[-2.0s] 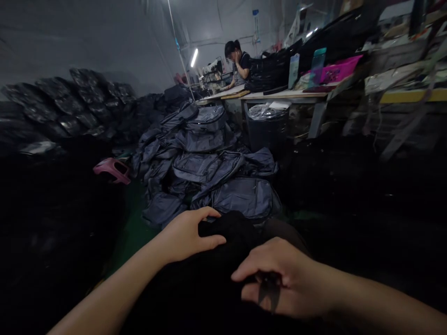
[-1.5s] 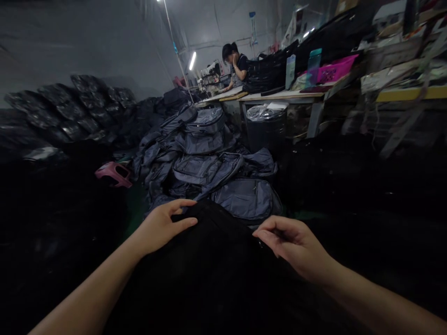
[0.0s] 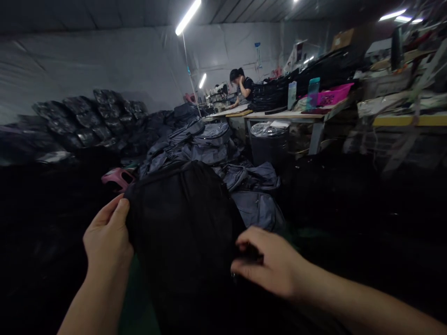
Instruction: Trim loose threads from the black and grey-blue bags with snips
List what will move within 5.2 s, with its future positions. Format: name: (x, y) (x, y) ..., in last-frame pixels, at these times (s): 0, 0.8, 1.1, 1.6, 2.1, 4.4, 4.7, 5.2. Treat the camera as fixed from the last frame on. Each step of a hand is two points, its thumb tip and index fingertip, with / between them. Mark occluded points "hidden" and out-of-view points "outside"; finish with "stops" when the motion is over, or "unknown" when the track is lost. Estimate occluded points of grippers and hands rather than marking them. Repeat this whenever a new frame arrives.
black backpack: (192, 251) (188, 255) (214, 260) (241, 254) (240, 254) (246, 256) (248, 254) (252, 254)
thread snips: (250, 256) (245, 271) (271, 230) (282, 208) (282, 213) (278, 238) (283, 236) (299, 238)
left hand: (133, 200)/(123, 195) (137, 198)/(131, 194) (180, 215)/(167, 205) (204, 245)/(211, 244) (208, 247)/(210, 250) (220, 248)/(224, 254) (220, 252)/(218, 268) (222, 252)/(216, 273)
right hand: (239, 260)/(240, 242) (235, 285)/(255, 302) (255, 227)/(264, 254) (269, 205)/(274, 228) (269, 208)/(274, 234) (263, 239)/(277, 246) (271, 239)/(281, 247) (286, 243)/(299, 249)

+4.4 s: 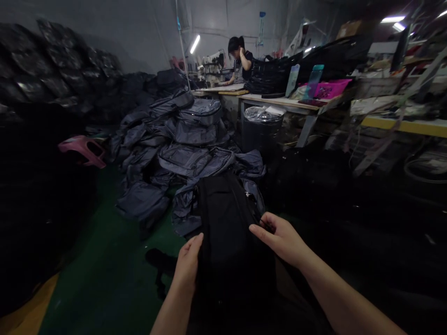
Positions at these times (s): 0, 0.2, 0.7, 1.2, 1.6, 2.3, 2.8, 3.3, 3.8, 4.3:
black backpack: (232, 242) (234, 240) (238, 240) (244, 242) (242, 245) (195, 263) (183, 269) (195, 276) (208, 262) (211, 260)
thread snips: (267, 226) (272, 224) (288, 226) (285, 223) (291, 219) (245, 246) (236, 263) (240, 295) (236, 230) (224, 221)
left hand: (204, 233)/(208, 239) (203, 237)/(200, 253) (207, 237)/(198, 259) (210, 251)/(212, 240) (208, 241)/(211, 248) (158, 231)/(167, 231) (145, 239)/(152, 241) (156, 233)/(155, 228) (200, 235)/(204, 232) (210, 233)/(208, 227)
right hand: (253, 226)/(266, 233) (260, 226)/(268, 234) (275, 231)/(286, 237) (272, 225)/(284, 232) (277, 222)/(289, 229) (235, 256)/(237, 245) (226, 282)/(230, 278) (226, 323)/(240, 312) (221, 242)/(231, 233) (217, 231)/(220, 228)

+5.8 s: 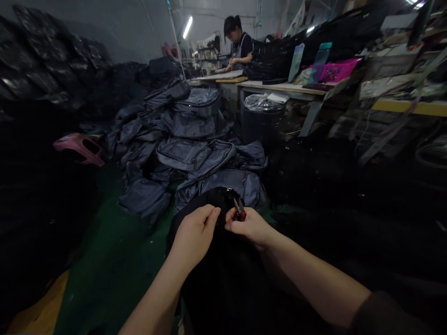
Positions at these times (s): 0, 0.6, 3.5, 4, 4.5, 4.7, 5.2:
black backpack: (220, 261) (220, 263) (248, 255) (252, 246) (250, 250) (250, 249) (234, 267)
thread snips: (240, 211) (242, 212) (303, 243) (315, 244) (310, 239) (310, 238) (271, 264)
left hand: (220, 212)/(217, 225) (211, 224)/(215, 227) unknown
right hand: (226, 228)/(228, 224) (226, 224)/(227, 219) (287, 243)/(287, 245) (299, 243)/(299, 245) (297, 240)/(303, 247) (295, 239)/(301, 245) (260, 266)/(259, 232)

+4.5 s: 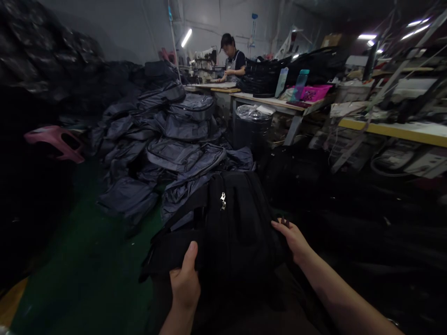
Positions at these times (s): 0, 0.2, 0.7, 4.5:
black backpack: (234, 231) (234, 230) (220, 246) (188, 218)
thread snips: (284, 222) (284, 222) (250, 236) (275, 194)
left hand: (193, 241)/(192, 235) (194, 241)/(196, 236) (226, 267)/(222, 267) (110, 207)/(107, 230)
right hand: (274, 223)/(279, 230) (272, 223)/(277, 229) (241, 238)/(242, 211) (269, 195)/(270, 210)

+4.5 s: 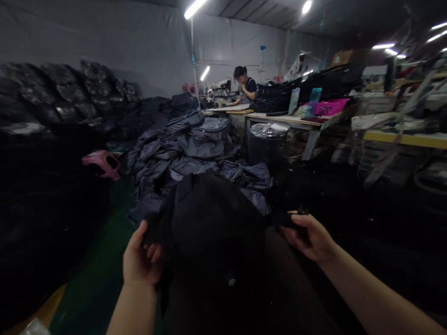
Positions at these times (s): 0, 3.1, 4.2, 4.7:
black backpack: (213, 237) (220, 256) (231, 260) (234, 258)
thread snips: (297, 216) (264, 230) (264, 229) (277, 221)
right hand: (290, 217)/(293, 232) (251, 223)/(255, 236) (255, 232)/(250, 224) (266, 233)/(262, 217)

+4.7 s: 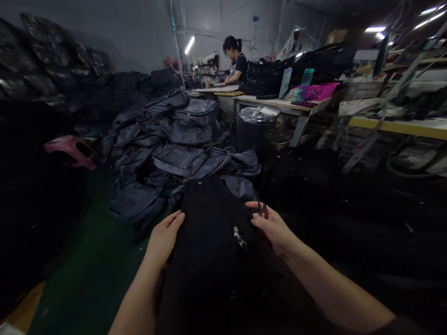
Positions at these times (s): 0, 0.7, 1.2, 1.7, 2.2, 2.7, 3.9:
thread snips: (262, 210) (253, 232) (268, 228) (271, 231) (268, 219) (267, 219) (268, 225)
left hand: (184, 215)/(184, 212) (178, 223)/(178, 223) (180, 225)/(178, 224) (184, 223)/(184, 221) (182, 230)/(180, 226) (225, 281)/(220, 274) (195, 225)/(196, 226)
right hand: (250, 223)/(247, 207) (245, 239)/(243, 228) (260, 231)/(257, 229) (262, 232)/(259, 231) (258, 225)/(258, 224) (256, 224)/(257, 223) (257, 229)/(258, 229)

